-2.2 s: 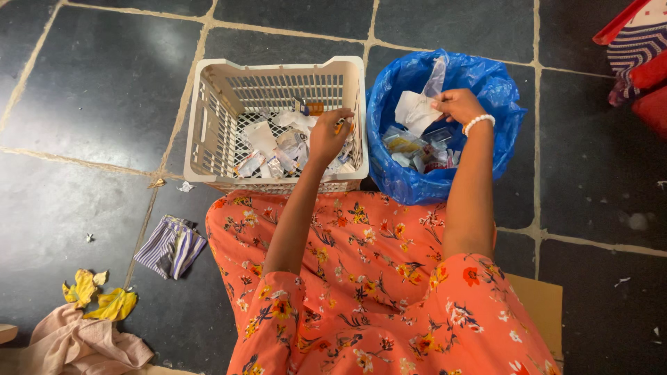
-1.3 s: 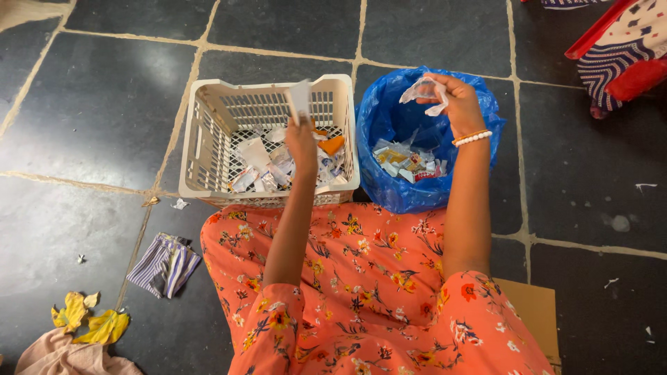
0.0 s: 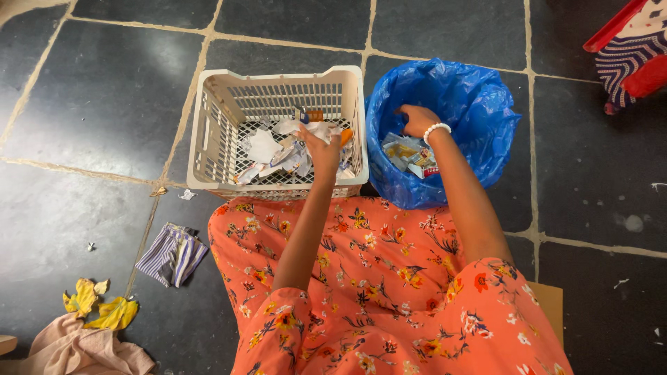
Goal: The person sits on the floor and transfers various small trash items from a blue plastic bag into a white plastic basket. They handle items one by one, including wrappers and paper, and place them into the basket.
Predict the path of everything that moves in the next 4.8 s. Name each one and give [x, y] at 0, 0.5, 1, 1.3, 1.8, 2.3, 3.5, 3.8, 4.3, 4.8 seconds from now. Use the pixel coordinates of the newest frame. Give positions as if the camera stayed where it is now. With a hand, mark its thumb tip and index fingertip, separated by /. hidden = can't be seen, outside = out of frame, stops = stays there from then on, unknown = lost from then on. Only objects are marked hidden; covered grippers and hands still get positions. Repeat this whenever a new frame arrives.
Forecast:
clear plastic pouch: hidden hidden [428, 111] [415, 116] [318, 159] [318, 159] [318, 159] [318, 159] [318, 159] hidden
yellow packet: hidden hidden hidden hidden hidden hidden [401, 108] [396, 114] [285, 136] [267, 147]
bubble wrap piece: hidden hidden hidden hidden hidden hidden [432, 126] [428, 120] [427, 103] [356, 117]
left hand: [336, 134]/[299, 124] [345, 142]/[337, 129] [375, 133]/[368, 110] [398, 123]/[394, 100] [313, 127]/[266, 130] [320, 142]/[290, 135] [387, 125]/[374, 98] [392, 115]/[386, 107] [298, 125]/[259, 115] [374, 133]/[346, 91]
right hand: [401, 132]/[396, 110] [405, 151]/[394, 135] [435, 94]/[430, 88] [419, 86]/[419, 68] [408, 113]/[409, 101] [399, 165]/[391, 156] [437, 98]/[446, 89] [437, 100]/[443, 89] [452, 94]/[454, 88] [377, 134]/[374, 124]

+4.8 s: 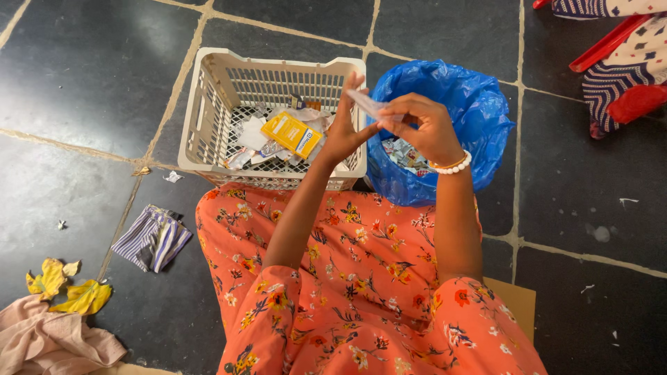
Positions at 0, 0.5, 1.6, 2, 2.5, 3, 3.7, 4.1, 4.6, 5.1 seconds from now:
bubble wrap piece: [370, 106] [309, 118] stops
small red and white printed wrapper: hidden hidden [398, 133] [355, 101] [328, 106] stops
beige cardboard piece: hidden hidden hidden hidden hidden hidden [403, 127] [409, 102] [341, 82] [248, 115]
crumpled pinkish wrapper: hidden hidden hidden hidden hidden hidden [409, 112] [422, 87] [457, 92] [404, 111]
left hand: [380, 125]/[356, 79] [310, 131]/[293, 103] [316, 131]/[313, 121] [321, 132]/[319, 125] [317, 135]/[315, 124] [317, 136]/[312, 125] [333, 129]/[331, 116] [397, 120]/[393, 93] [338, 103]/[336, 92] [371, 114]/[355, 91]
right hand: [386, 126]/[384, 116] [398, 117]/[397, 106] [406, 134]/[400, 129] [368, 107]/[363, 94] [415, 125]/[403, 118] [374, 137]/[368, 131] [414, 123]/[414, 112] [425, 102]/[429, 92] [448, 89]/[459, 89] [404, 110]/[409, 104]

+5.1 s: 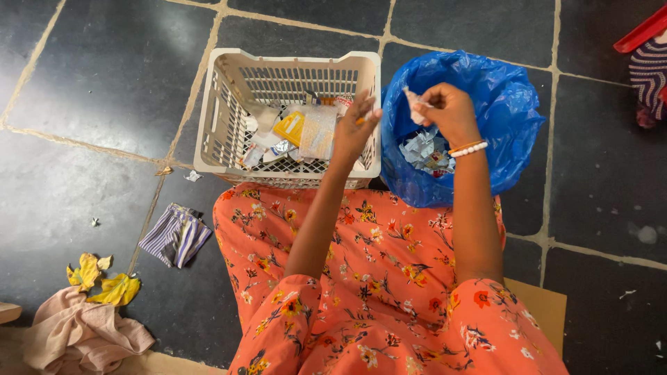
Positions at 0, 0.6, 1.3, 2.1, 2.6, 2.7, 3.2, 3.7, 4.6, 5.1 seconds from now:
small white and orange wrapper: hidden hidden hidden [393, 110] hidden hidden hidden hidden [312, 132] [312, 132]
flattened blue and white carton: hidden hidden hidden hidden hidden hidden hidden hidden [423, 142] [445, 113]
pale pink paper sheet: hidden hidden hidden hidden hidden hidden hidden hidden [412, 108] [447, 56]
left hand: [381, 111]/[366, 87] [339, 111]/[305, 98] [343, 129]/[333, 119] [387, 110]/[386, 102] [330, 126]/[298, 115] [331, 127]/[300, 114] [334, 126]/[306, 112] [329, 134]/[320, 106] [340, 124]/[340, 111] [432, 107]/[422, 79]
right hand: [416, 105]/[421, 100] [431, 115]/[430, 113] [399, 153]/[392, 145] [400, 95]/[399, 89] [407, 157]/[395, 133] [409, 159]/[396, 140] [396, 157]/[389, 142] [393, 152]/[386, 142] [436, 121]/[428, 115] [464, 103]/[465, 89]

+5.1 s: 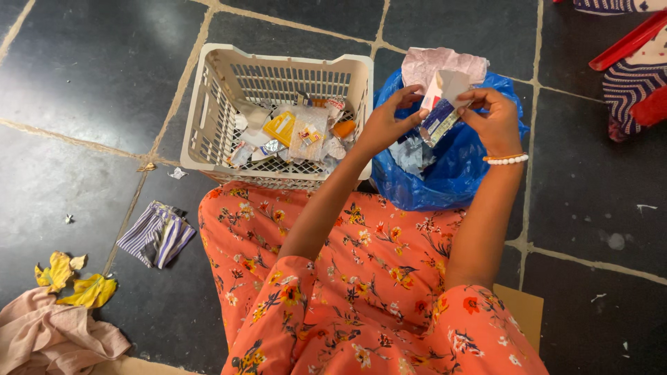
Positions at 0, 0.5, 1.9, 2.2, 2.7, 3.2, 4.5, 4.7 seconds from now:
flattened blue and white carton: [439, 121] [425, 174] hidden hidden hidden hidden hidden hidden
pale pink paper sheet: [442, 65] [453, 69] [296, 115] [296, 115] [296, 115] [296, 115] hidden hidden
grey-white card piece: [448, 87] [440, 110] [270, 128] stops
green and white wrapper: hidden hidden hidden hidden [397, 121] [353, 90] [289, 164] [289, 164]
crumpled white paper scrap: hidden hidden hidden hidden [413, 106] [417, 104] [293, 115] [293, 115]
small white paper wad: hidden hidden hidden hidden [424, 121] [443, 105] [360, 102] [346, 121]
left hand: [428, 114]/[417, 86] [418, 118]/[417, 110] [326, 133]/[303, 131] [325, 135]/[308, 131] [395, 133]/[384, 101] [358, 98]/[362, 94] [311, 122]/[277, 109] [313, 129]/[284, 114]
right hand: [458, 112]/[459, 98] [464, 112]/[465, 106] [391, 161]/[382, 138] [395, 161]/[388, 151] [420, 121]/[415, 111] [433, 105]/[433, 94] [353, 114]/[350, 86] [367, 107]/[364, 79]

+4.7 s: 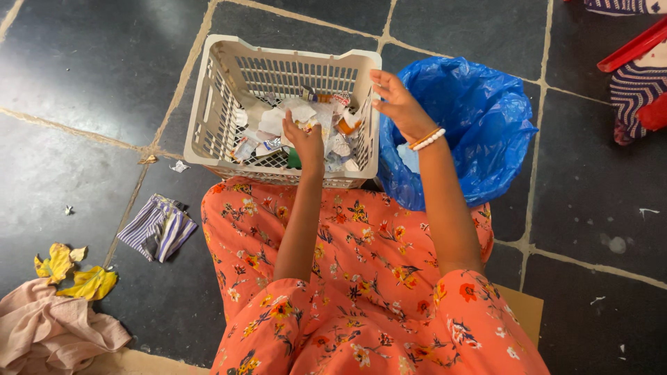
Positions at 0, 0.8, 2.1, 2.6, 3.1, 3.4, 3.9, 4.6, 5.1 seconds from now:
folded white paper scrap: hidden hidden [448, 122] [440, 110] [350, 87] hidden hidden hidden hidden
maroon and white wrapper: hidden hidden [435, 131] [455, 120] [445, 120] [446, 114] [401, 113] hidden hidden
small white lump: hidden hidden [447, 132] [450, 128] [453, 123] [457, 116] [454, 103] [448, 80] [343, 123]
left hand: [317, 125]/[287, 110] [316, 133]/[301, 120] [389, 109]/[389, 98] [446, 129]/[441, 120] [360, 90]/[361, 78] [315, 104]/[284, 112] [409, 119]/[406, 97] [324, 120]/[287, 111] [335, 131]/[308, 118]
right hand: [374, 105]/[371, 76] [403, 167]/[392, 135] [440, 124]/[438, 117] [443, 123]/[444, 100] [453, 114]/[455, 99] [460, 105]/[462, 95] [411, 108]/[411, 95] [430, 89]/[441, 64] [438, 76]/[432, 66]

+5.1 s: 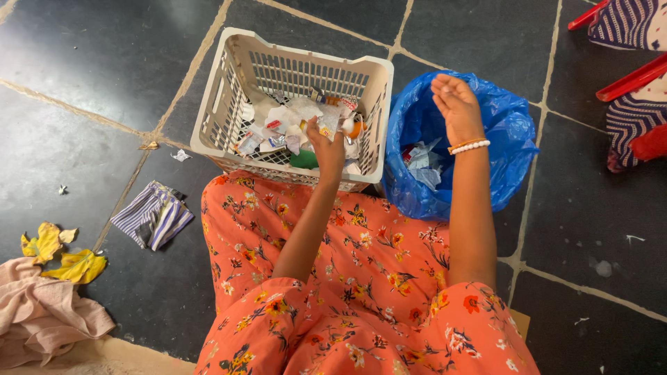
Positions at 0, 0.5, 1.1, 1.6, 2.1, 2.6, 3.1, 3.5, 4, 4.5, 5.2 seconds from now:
red and white torn wrapper: hidden hidden hidden hidden hidden hidden hidden hidden [428, 124] [432, 114] [279, 124]
crumpled white paper sheet: hidden hidden hidden hidden hidden hidden hidden [424, 162] [447, 137] [460, 127] [435, 114]
left hand: [339, 132]/[313, 117] [339, 133]/[319, 118] [344, 137]/[340, 129] [345, 139]/[343, 133] [345, 140]/[343, 134] [344, 139]/[343, 135] [343, 139]/[342, 134] [348, 139]/[346, 133] [431, 134]/[421, 111] [418, 123]/[429, 112] [353, 100]/[324, 89]
right hand: [445, 88]/[440, 78] [392, 168]/[391, 146] [397, 172]/[395, 156] [389, 174]/[386, 161] [390, 175]/[386, 165] [390, 174]/[385, 168] [393, 172]/[388, 169] [424, 143]/[424, 141] [463, 121]/[458, 115] [481, 111]/[480, 108] [461, 110]/[463, 105]

